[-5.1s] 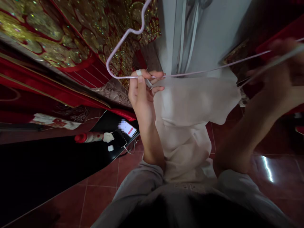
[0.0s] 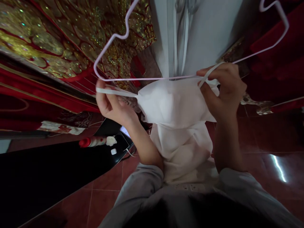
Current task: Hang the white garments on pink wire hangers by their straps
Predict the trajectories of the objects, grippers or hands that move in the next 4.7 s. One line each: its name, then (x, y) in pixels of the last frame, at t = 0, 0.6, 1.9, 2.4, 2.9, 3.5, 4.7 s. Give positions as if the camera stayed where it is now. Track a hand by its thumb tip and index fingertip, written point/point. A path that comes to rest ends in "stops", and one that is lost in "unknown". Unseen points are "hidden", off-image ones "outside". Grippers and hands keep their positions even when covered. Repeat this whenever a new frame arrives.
pink wire hanger: (190, 77) (191, 77) (193, 74) (185, 77) (183, 76) (181, 78) (189, 74)
white strappy garment: (180, 127) (180, 127) (186, 125) (183, 126) (178, 128) (182, 127) (183, 126)
left hand: (104, 69)/(125, 71) (128, 53)/(125, 46) (135, 75)/(139, 80) (136, 77)/(140, 80) (112, 71)/(129, 71) (131, 74)/(139, 74) (141, 74)/(147, 77)
right hand: (201, 83)/(197, 78) (201, 82)/(199, 77) (259, 21)/(262, 5) (192, 85)/(191, 69) (185, 88)/(184, 76) (185, 93)/(185, 75) (228, 72)/(230, 58)

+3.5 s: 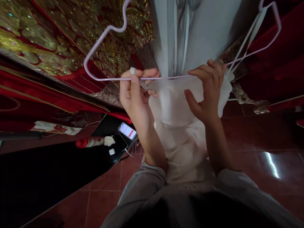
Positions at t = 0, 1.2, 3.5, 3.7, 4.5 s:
pink wire hanger: (183, 77) (192, 72) (197, 72) (193, 72) (191, 74)
left hand: (131, 72)/(139, 73) (142, 72)/(148, 76) (129, 70)/(139, 78) (128, 71)/(139, 78) (74, 69)/(82, 57)
right hand: (186, 92)/(187, 73) (230, 70)/(232, 57) unknown

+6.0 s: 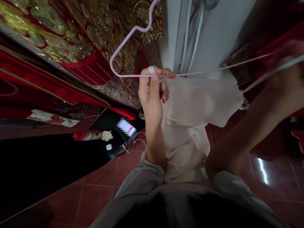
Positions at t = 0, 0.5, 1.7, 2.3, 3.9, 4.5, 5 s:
pink wire hanger: (207, 71) (197, 78) (209, 72) (208, 74) (201, 71) (205, 72) (207, 71)
white strappy garment: (191, 125) (184, 126) (191, 125) (191, 125) (188, 125) (193, 129) (190, 126)
left hand: (154, 68)/(160, 77) (106, 81)/(99, 71) (139, 67)/(148, 72) (139, 69)/(149, 75) (140, 69)/(150, 76) (144, 68)/(152, 76) (145, 68)/(153, 77)
right hand: (254, 65)/(269, 53) (203, 86)/(199, 81) (253, 50)/(241, 38) (255, 46)/(266, 15) (244, 65)/(256, 44) (273, 49)/outside (282, 63)/(295, 48)

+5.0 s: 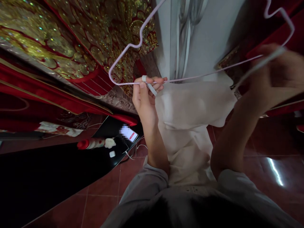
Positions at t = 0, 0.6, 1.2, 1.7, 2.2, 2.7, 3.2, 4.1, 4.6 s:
pink wire hanger: (197, 77) (197, 80) (199, 80) (203, 77) (204, 77) (197, 79) (193, 79) (198, 77) (201, 75)
white strappy garment: (188, 128) (181, 129) (182, 128) (191, 128) (191, 126) (186, 127) (181, 128) (187, 128) (188, 127)
left hand: (143, 78)/(150, 85) (118, 62)/(105, 59) (126, 68)/(121, 65) (140, 78)/(143, 82) (141, 76)/(144, 83) (150, 83)/(154, 90) (56, 82)/(73, 53) (137, 77)/(142, 86) (138, 76)/(145, 86)
right hand: (265, 65)/(274, 51) (201, 89)/(204, 79) (199, 92)/(204, 79) (279, 51)/(296, 34) unknown

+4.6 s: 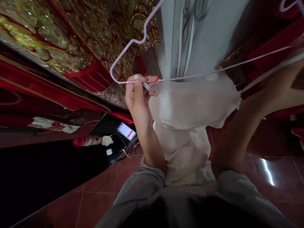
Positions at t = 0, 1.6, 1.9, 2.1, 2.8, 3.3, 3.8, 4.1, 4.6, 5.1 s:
pink wire hanger: (204, 74) (199, 74) (202, 74) (203, 74) (197, 75) (191, 78) (186, 74) (194, 75) (199, 75) (202, 73)
white strappy garment: (188, 128) (184, 127) (187, 126) (187, 127) (185, 127) (183, 130) (180, 128) (183, 129) (187, 127) (188, 128)
left hand: (138, 73)/(145, 84) (126, 73)/(131, 73) (130, 70)/(132, 74) (129, 70)/(131, 74) (139, 76)/(141, 76) (66, 69)/(86, 47) (130, 75)/(143, 76) (133, 75)/(147, 80) (137, 76)/(151, 81) (141, 77)/(154, 80)
right hand: (278, 49)/(284, 45) (250, 75)/(272, 60) (267, 45)/(296, 26) (258, 33)/(280, 17) (190, 92)/(192, 75) (190, 95)/(192, 77) (210, 90)/(222, 72) (234, 75)/(231, 74) unknown

